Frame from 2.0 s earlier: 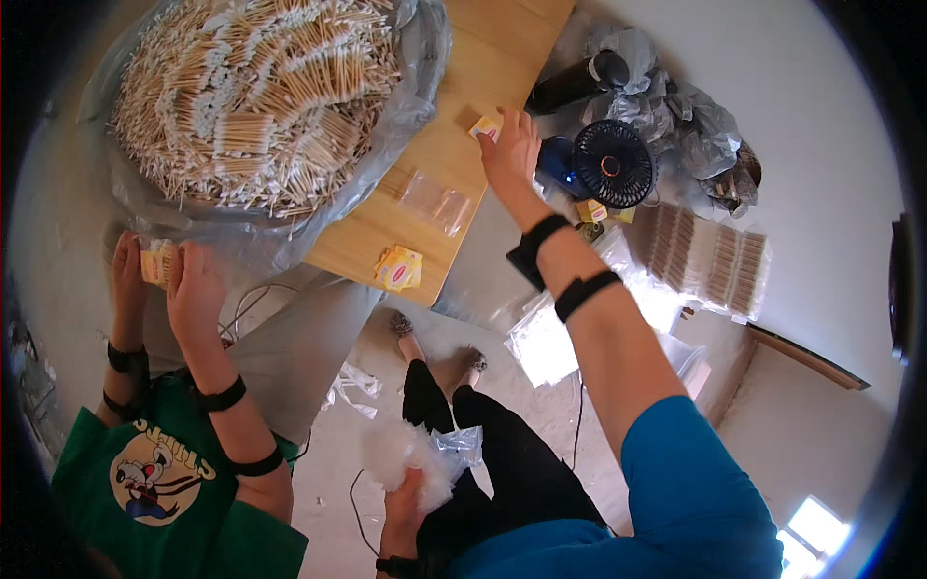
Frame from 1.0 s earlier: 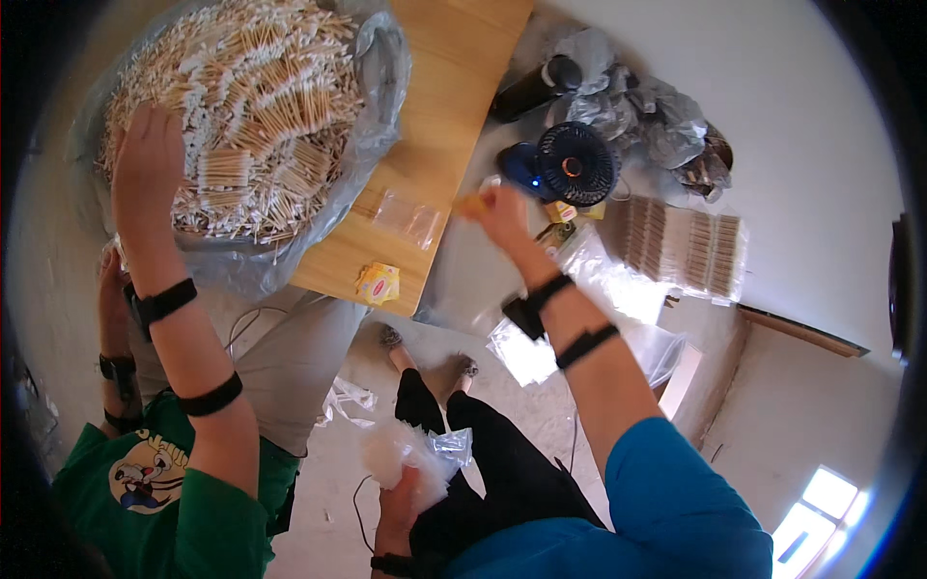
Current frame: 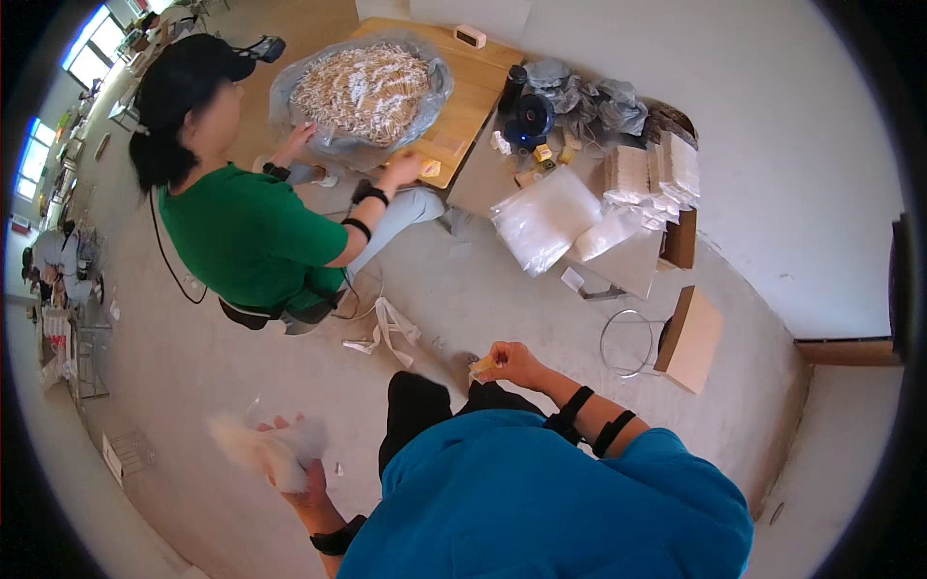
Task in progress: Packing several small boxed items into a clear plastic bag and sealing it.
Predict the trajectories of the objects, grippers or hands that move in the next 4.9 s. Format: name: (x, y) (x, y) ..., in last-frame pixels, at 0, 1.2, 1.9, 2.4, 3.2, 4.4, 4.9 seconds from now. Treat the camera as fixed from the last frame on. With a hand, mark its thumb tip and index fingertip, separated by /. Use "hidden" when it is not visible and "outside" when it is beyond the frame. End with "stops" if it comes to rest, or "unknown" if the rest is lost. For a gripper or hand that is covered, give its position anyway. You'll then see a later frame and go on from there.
stack of yellow label cards: (482, 365) (90, 351) (49, 295) (37, 263) (45, 201) (55, 161) (52, 159)
bundle of clear plastic bags: (269, 447) (88, 413) (60, 331) (40, 285) (46, 218) (58, 173) (55, 173)
left hand: (260, 468)/(256, 430) (86, 416)/(89, 401) (58, 337)/(60, 325) (41, 279)/(41, 282) (45, 221)/(49, 214) (58, 172)/(60, 171) (56, 169)/(57, 170)
right hand: (481, 378)/(496, 366) (92, 364)/(88, 350) (50, 303)/(48, 296) (37, 264)/(36, 258) (44, 206)/(45, 201) (54, 163)/(55, 162) (51, 160)/(52, 159)

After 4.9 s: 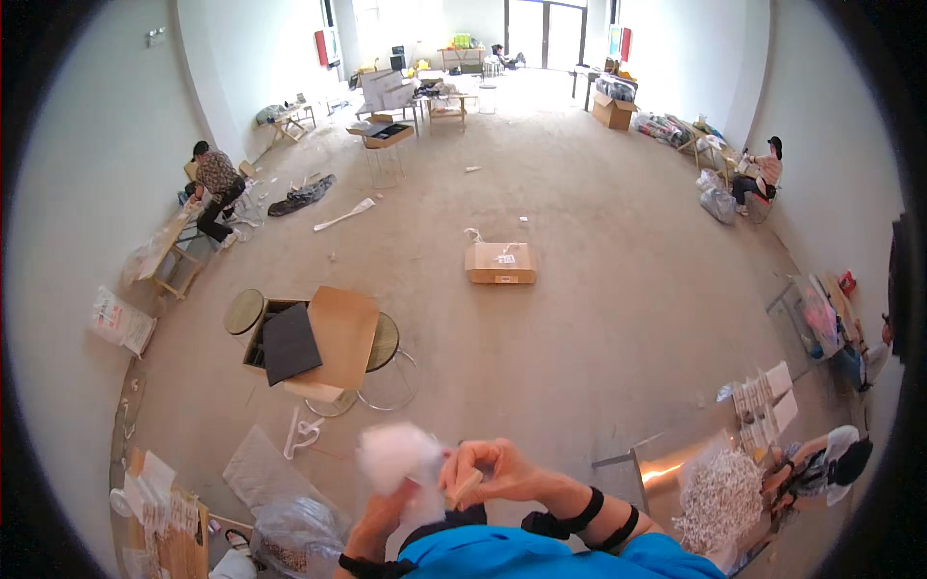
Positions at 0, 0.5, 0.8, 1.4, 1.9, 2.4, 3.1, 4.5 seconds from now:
stack of yellow label cards: (463, 486) (471, 196) (445, 149) (389, 95) (334, 103) (302, 110) (307, 93) (293, 90)
bundle of clear plastic bags: (403, 463) (412, 215) (416, 159) (367, 136) (325, 117) (295, 124) (287, 107) (289, 94)
left hand: (423, 482)/(421, 457) (416, 212)/(425, 212) (421, 156)/(423, 159) (375, 135)/(372, 136) (331, 113)/(332, 119) (296, 121)/(298, 126) (287, 106)/(290, 108) (289, 93)/(290, 96)
right hand: (460, 505)/(467, 486) (465, 190)/(472, 183) (443, 142)/(445, 139) (389, 95)/(391, 94) (339, 104)/(339, 106) (303, 106)/(304, 108) (305, 92)/(307, 91) (293, 89)/(292, 90)

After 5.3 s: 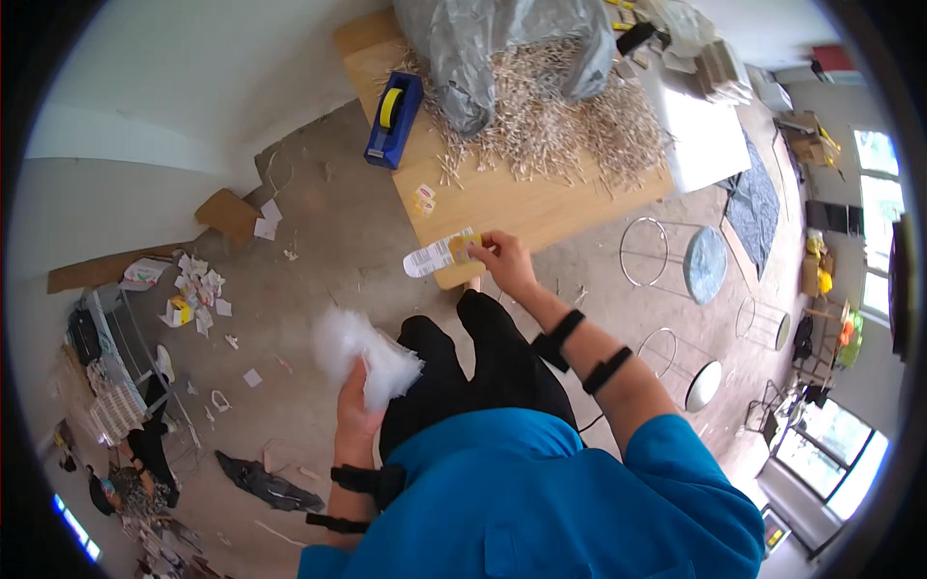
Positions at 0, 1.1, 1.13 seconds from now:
stack of yellow label cards: (465, 248) (421, 178) (421, 178)
bundle of clear plastic bags: (365, 355) (391, 262) (392, 253)
left hand: (361, 361)/(372, 340) (383, 271)/(398, 253) (387, 260)/(400, 243)
right hand: (469, 249)/(477, 247) (464, 224)/(426, 240) (462, 227)/(419, 240)

